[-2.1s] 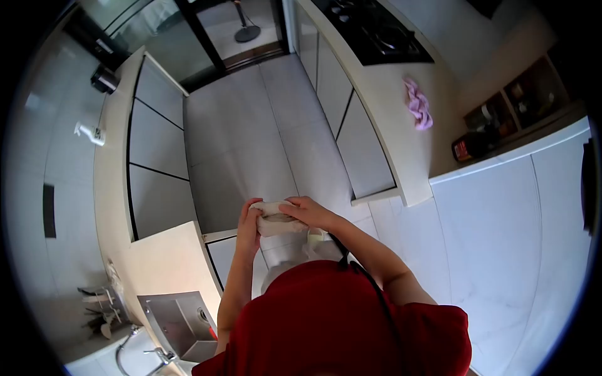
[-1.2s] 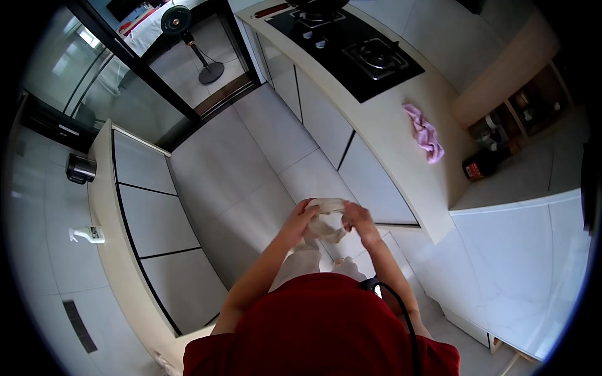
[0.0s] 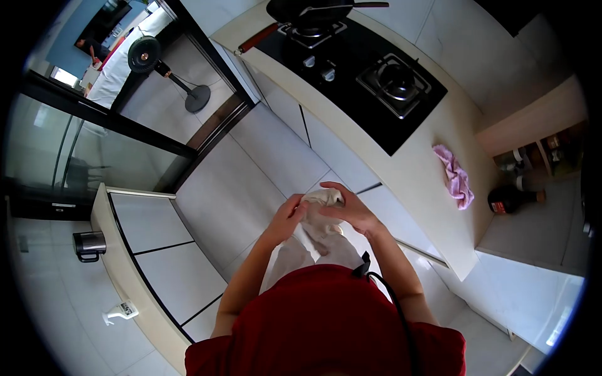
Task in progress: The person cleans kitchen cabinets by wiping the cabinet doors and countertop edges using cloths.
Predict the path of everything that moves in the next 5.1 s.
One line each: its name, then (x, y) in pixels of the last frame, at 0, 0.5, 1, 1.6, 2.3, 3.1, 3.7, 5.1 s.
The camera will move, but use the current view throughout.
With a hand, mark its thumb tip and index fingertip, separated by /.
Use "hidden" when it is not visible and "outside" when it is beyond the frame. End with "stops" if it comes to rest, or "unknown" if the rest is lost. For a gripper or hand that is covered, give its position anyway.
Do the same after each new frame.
white cleaning cloth: (320, 214) (262, 202) (253, 211) (255, 240) (151, 184) (202, 112) (203, 110) (293, 100)
left hand: (308, 203)/(310, 199) (245, 187)/(250, 187) (231, 195)/(233, 196) (226, 231)/(228, 229) (134, 168)/(143, 164) (173, 124)/(182, 119) (208, 48)/(214, 37) (227, 47)/(223, 41)
right hand: (322, 207)/(321, 189) (273, 195)/(276, 197) (274, 228)/(278, 223) (294, 256)/(298, 248) (180, 188)/(183, 181) (210, 118)/(218, 110) (208, 102)/(217, 95) (290, 93)/(296, 93)

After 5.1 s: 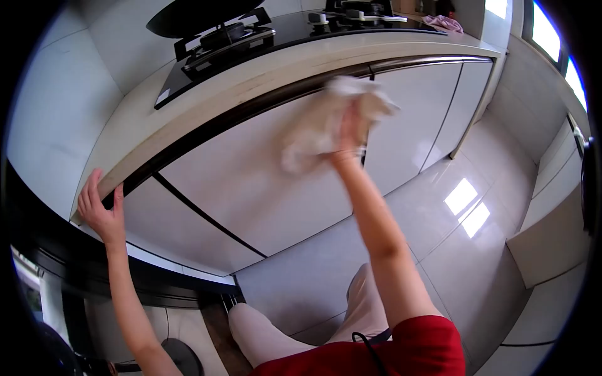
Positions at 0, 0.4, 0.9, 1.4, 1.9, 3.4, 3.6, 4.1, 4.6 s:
white cleaning cloth: (334, 120) (221, 185) (367, 164) (279, 249) (359, 197) (302, 233) (304, 234) (312, 225) (305, 224)
left hand: (114, 182)/(97, 169) (113, 179)/(99, 166) (109, 179)/(94, 171) (96, 177)/(80, 175) (120, 174)/(95, 170) (149, 187)/(118, 175) (273, 228)/(282, 211) (310, 242)/(300, 227) (305, 235)/(298, 219)
right hand: (312, 128)/(330, 101) (194, 204)/(186, 168) (341, 159)/(348, 150) (282, 228)/(279, 224) (349, 192)/(352, 189) (292, 227)/(302, 221) (291, 228)/(300, 220) (299, 235)/(306, 228) (300, 225)/(305, 218)

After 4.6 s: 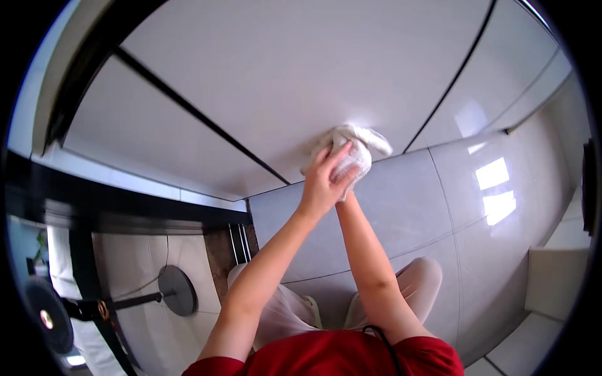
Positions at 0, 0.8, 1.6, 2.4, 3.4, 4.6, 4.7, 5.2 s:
white cleaning cloth: (352, 153) (110, 131) (250, 193) (328, 74) outside (184, 4) (106, 73) (62, 135)
left hand: (355, 170)/(348, 143) (82, 168)/(80, 168) (246, 192)/(247, 184) (298, 79)/(325, 70) (445, 14)/(437, 8) (120, 56)/(88, 37) (89, 101)/(58, 87) (62, 125)/(48, 140)
right hand: (341, 153)/(349, 146) (130, 110)/(112, 88) (267, 194)/(250, 187) (359, 97)/(336, 69) (430, 23)/(455, 2) (157, 69)/(155, 28) (105, 113)/(95, 70) (65, 163)/(55, 146)

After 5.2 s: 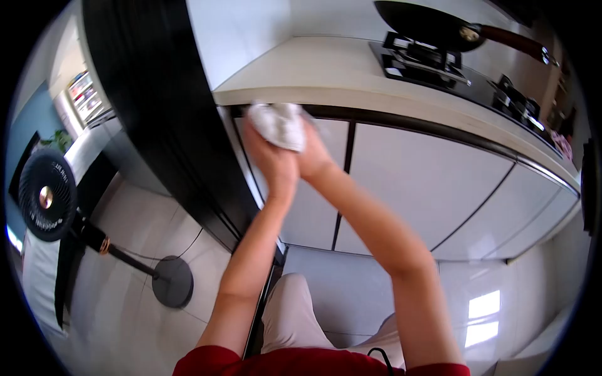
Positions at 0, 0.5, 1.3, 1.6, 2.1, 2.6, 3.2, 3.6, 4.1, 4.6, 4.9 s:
white cleaning cloth: (278, 125) (355, 137) (273, 205) (285, 228) (366, 154) (520, 180) (464, 155) (512, 179) (396, 153) (442, 141) (481, 145)
left hand: (287, 122)/(252, 110) (361, 151)/(325, 112) (270, 205)/(263, 192) (278, 226)/(275, 220) (362, 154)/(369, 135) (428, 129)/(444, 96) (477, 195)/(487, 176) (483, 181)/(502, 166) (361, 166)/(370, 151) (416, 143)/(419, 129) (437, 144)/(450, 132)
right hand: (268, 143)/(262, 123) (339, 137)/(344, 113) (246, 216)/(248, 197) (262, 237)/(262, 230) (333, 167)/(337, 151) (510, 169)/(515, 157) (441, 164)/(452, 151) (494, 173)/(503, 159) (373, 157)/(382, 129) (429, 144)/(432, 117) (462, 145)/(470, 119)

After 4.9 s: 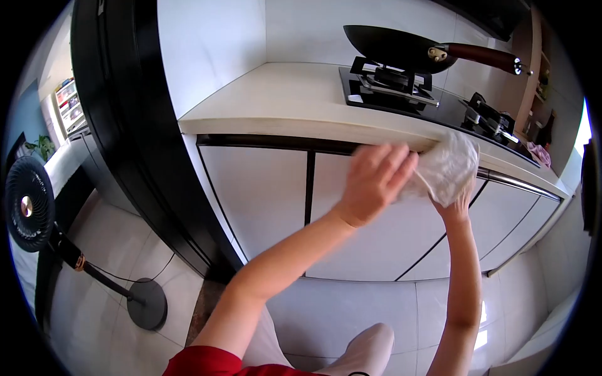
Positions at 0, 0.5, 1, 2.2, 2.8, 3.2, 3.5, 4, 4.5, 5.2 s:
white cleaning cloth: (444, 169) (425, 171) (407, 176) hidden hidden hidden hidden hidden hidden hidden
left hand: (397, 171)/(409, 158) (359, 141)/(373, 128) (367, 128)/(383, 115) unknown
right hand: (427, 169)/(434, 142) (382, 173)/(390, 145) (385, 163)/(392, 140) unknown

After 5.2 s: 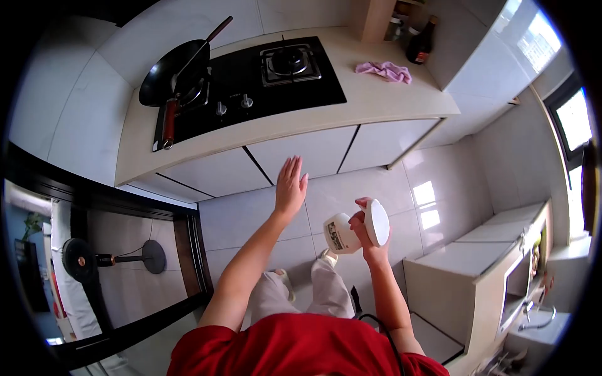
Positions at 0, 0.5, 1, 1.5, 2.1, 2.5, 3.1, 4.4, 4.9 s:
white spray bottle: (353, 230) (334, 178) (321, 172) (332, 170) (373, 164) (402, 159) (403, 167) (254, 187) (227, 191)
left hand: (308, 177)/(299, 157) (289, 146)/(288, 135) (290, 145)/(290, 138) (289, 145)/(289, 137) (289, 144)/(288, 137) (290, 145)/(288, 137) (289, 144)/(288, 136) (245, 169)/(238, 161) (233, 169)/(223, 160)
right hand: (354, 223)/(359, 204) (336, 169)/(338, 159) (330, 154)/(329, 149) (339, 149)/(340, 143) (388, 141)/(390, 135) (422, 139)/(423, 135) (414, 144)/(416, 141) (231, 173)/(234, 168) (198, 183)/(200, 177)

